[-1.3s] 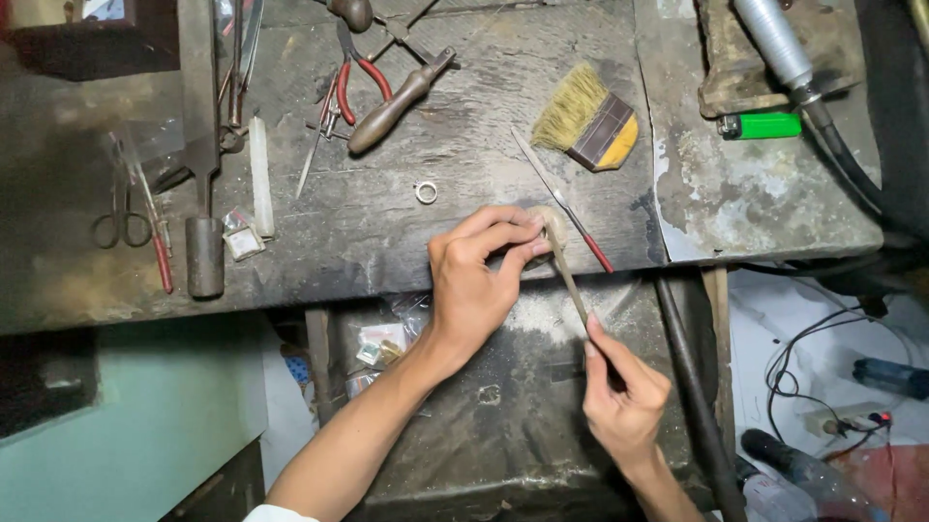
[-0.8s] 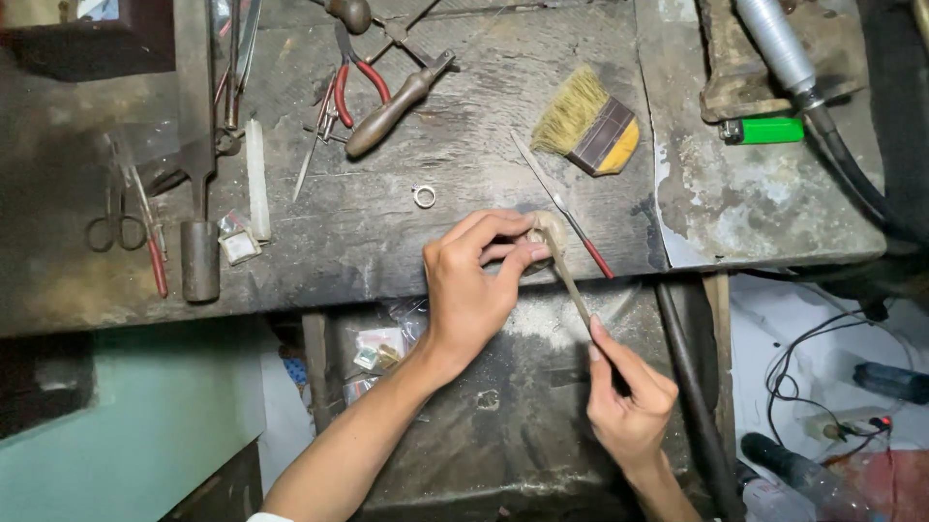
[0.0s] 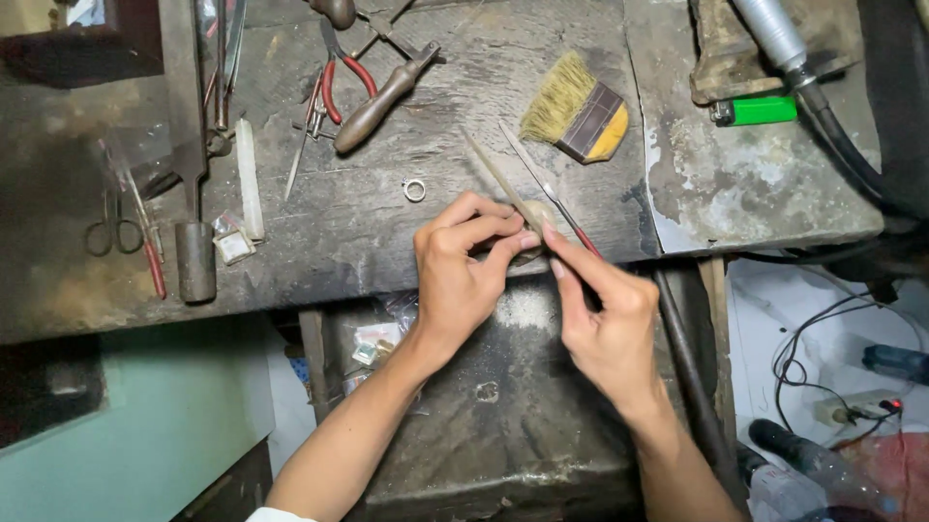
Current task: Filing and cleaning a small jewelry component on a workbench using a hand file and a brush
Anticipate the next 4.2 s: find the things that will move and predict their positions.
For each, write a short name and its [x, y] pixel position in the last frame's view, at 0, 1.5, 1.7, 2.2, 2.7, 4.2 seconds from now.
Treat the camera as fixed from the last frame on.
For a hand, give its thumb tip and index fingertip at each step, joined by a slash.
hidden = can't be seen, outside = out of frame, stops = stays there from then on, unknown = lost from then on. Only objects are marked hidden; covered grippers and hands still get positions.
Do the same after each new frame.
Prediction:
metal hand file: [515, 199] [517, 196] [554, 297] [555, 288] [555, 277] [550, 241]
right hand: [560, 265]/[548, 235] [555, 264]/[541, 240] [556, 352]/[566, 323] [560, 346]/[566, 317] [566, 336]/[569, 307] [577, 303]/[568, 277]

